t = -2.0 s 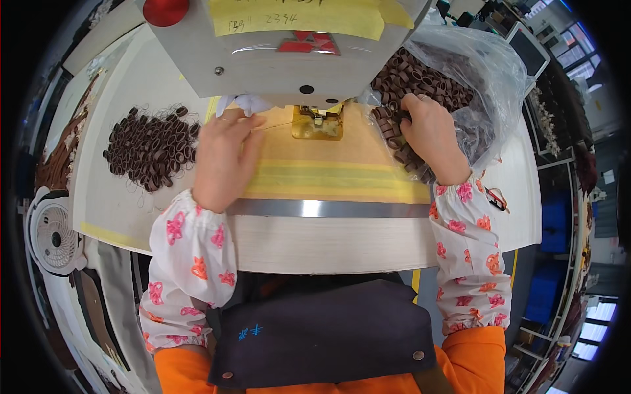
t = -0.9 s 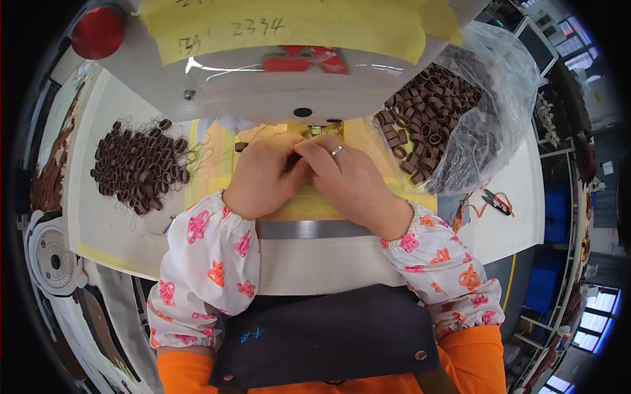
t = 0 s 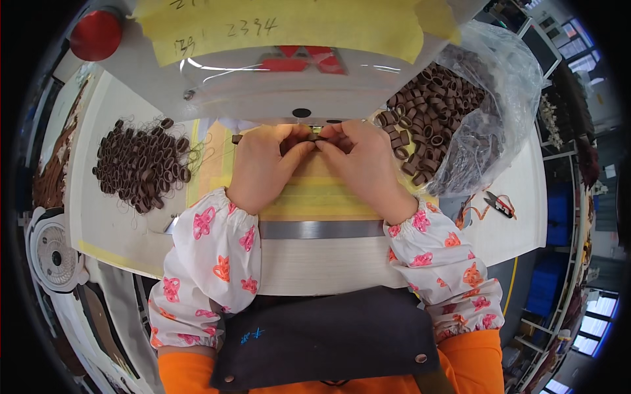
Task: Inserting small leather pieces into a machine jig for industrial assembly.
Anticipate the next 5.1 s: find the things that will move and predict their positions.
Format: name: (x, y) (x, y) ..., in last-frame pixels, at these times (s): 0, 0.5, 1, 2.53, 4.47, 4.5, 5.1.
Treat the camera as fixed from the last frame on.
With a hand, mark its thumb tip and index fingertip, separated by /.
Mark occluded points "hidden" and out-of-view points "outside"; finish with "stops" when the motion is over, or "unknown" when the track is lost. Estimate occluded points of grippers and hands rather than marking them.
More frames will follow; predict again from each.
left hand: (309, 146)/(304, 135) (305, 137)/(300, 132) (305, 132)/(298, 127) (307, 176)/(319, 167) (307, 132)/(300, 133) (307, 132)/(299, 133) (306, 131)/(296, 136)
right hand: (324, 146)/(329, 138) (332, 133)/(337, 130) (332, 132)/(338, 129) (316, 148)/(326, 148) (334, 130)/(340, 129) stops

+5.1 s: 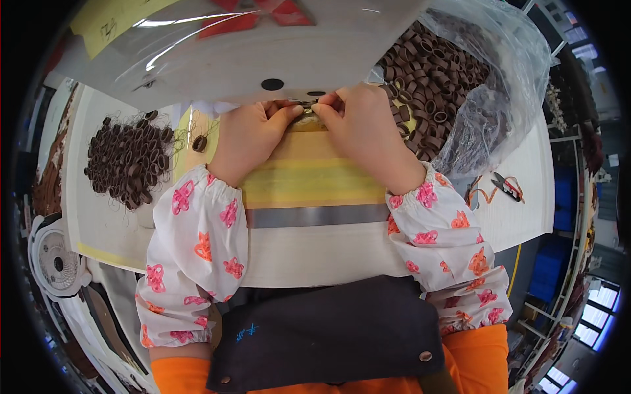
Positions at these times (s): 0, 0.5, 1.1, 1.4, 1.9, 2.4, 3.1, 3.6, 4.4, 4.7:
small brown leather loop: (307, 106) (285, 122) (211, 142) (179, 153) stops
small brown leather loop: hidden hidden hidden hidden hidden (326, 123) (311, 123) (286, 140) (304, 127) (310, 123)
left hand: (296, 108)/(286, 115) (278, 128)/(258, 142) (279, 121)/(271, 103) (292, 114)/(278, 105) (293, 123)/(293, 117) (309, 143)/(314, 119) (306, 131)/(307, 123) (299, 146)/(306, 134) (304, 144)/(298, 140) (303, 128)/(297, 120)
right hand: (322, 106)/(330, 104) (349, 98)/(355, 88) (442, 75)/(439, 67) (448, 76)/(447, 67) (443, 78)/(441, 63) (333, 123)/(330, 121) (320, 131)/(319, 119) (313, 156)/(301, 137) (316, 153)/(309, 140) (321, 130)/(326, 118)

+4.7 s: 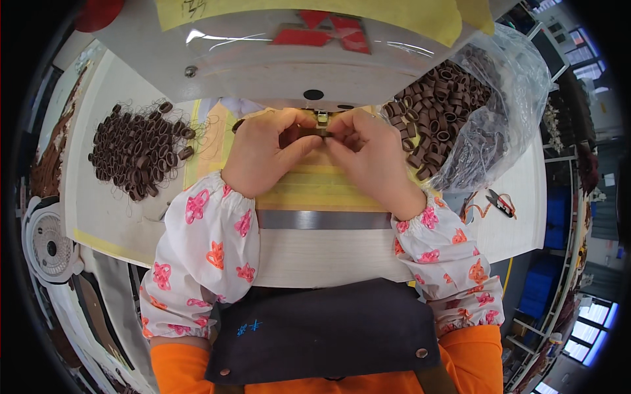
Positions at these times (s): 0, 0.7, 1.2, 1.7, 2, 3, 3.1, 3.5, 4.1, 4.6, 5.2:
small brown leather loop: (322, 133) (323, 118) (324, 116) (317, 116) (322, 116) (323, 120) (323, 120) (324, 122) (323, 120) (322, 121) (318, 119)
left hand: (315, 137)/(310, 129) (312, 119)/(303, 115) (313, 116)/(306, 111) (307, 115)/(298, 114) (310, 118)/(296, 117) (313, 141)/(315, 133) (313, 143)/(315, 134) (314, 128)/(303, 126) (316, 121)/(295, 133) (312, 120)/(297, 123) (313, 117)/(289, 132)
right hand: (332, 140)/(337, 129) (338, 121)/(342, 119) (340, 117)/(347, 117) (332, 117)/(342, 116) (332, 116)/(342, 116) (331, 145)/(331, 137) (325, 135)/(327, 127) (333, 128)/(341, 122) (338, 120)/(342, 118) (337, 120)/(340, 117) (332, 120)/(341, 120)

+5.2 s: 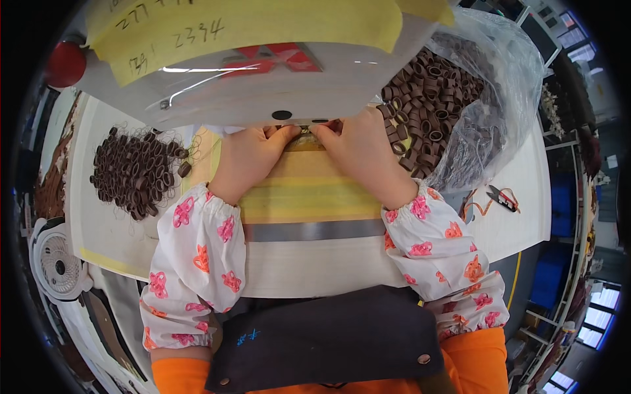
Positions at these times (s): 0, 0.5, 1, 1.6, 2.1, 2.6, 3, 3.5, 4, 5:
small brown leather loop: (305, 129) (311, 128) (225, 157) (187, 183) stops
small brown leather loop: hidden hidden hidden (323, 135) (320, 147) (312, 160) (312, 146) (313, 130) (311, 128) (307, 127)
left hand: (302, 127)/(280, 143) (301, 129)/(285, 139) (208, 150)/(204, 146) (292, 130)/(280, 131) (300, 149)/(301, 141) (315, 177)/(316, 152) (317, 160)/(302, 153) (301, 141)/(294, 132) (304, 128)/(295, 120) (300, 127)/(289, 126)
right hand: (320, 128)/(330, 127) (318, 130)/(330, 126) (427, 84)/(433, 78) (331, 145)/(338, 136) (328, 150)/(326, 136) (318, 157)/(317, 142) (321, 165)/(316, 157) (323, 137)/(327, 130) (327, 128)/(331, 126) (323, 124)/(331, 123)

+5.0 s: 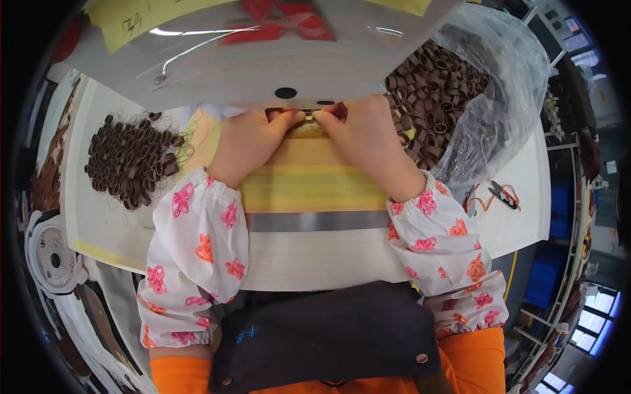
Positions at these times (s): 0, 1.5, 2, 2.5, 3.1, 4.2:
small brown leather loop: (309, 115) (317, 197) (307, 124) (311, 117) stops
left hand: (302, 115)/(290, 114) (310, 143)/(309, 142) (300, 129)/(299, 119) (307, 117)/(283, 133) (304, 115)/(281, 133) (306, 111)/(288, 125)
right hand: (325, 113)/(333, 112) (317, 195)/(319, 182) (317, 127)/(327, 123) (328, 117)/(333, 114) stops

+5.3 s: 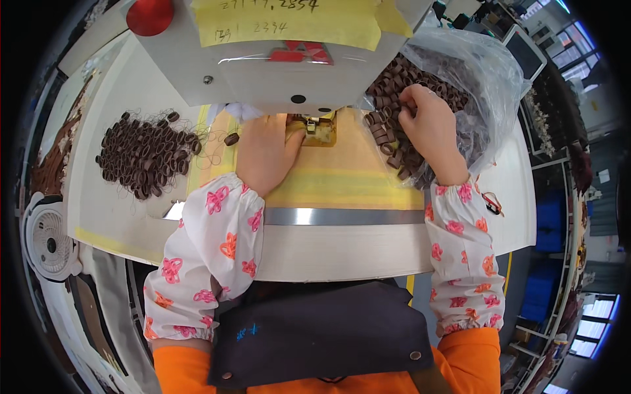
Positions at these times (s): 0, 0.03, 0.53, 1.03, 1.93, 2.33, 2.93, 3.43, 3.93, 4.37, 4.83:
small brown leather loop: (396, 103) (396, 103) (325, 142) (292, 150) (314, 132) (313, 127) (313, 125) (311, 125) (312, 121) hidden hidden
left hand: (295, 129)/(288, 124) (295, 128)/(286, 125) (299, 145)/(297, 142) (308, 158)/(301, 148) (306, 138)/(299, 131) (303, 132)/(295, 129) (305, 126)/(297, 126) (300, 126)/(289, 128) (296, 124)/(290, 120) (304, 165)/(315, 157) (300, 146)/(301, 141)
right hand: (400, 110)/(399, 100) (394, 112)/(392, 101) (330, 148)/(326, 131) (310, 160)/(302, 134) (324, 137)/(327, 132) (326, 129)/(328, 128) (326, 127)/(334, 126) (324, 126)/(332, 126) (322, 126)/(330, 125) (315, 145)/(321, 142) (316, 155)/(324, 150)

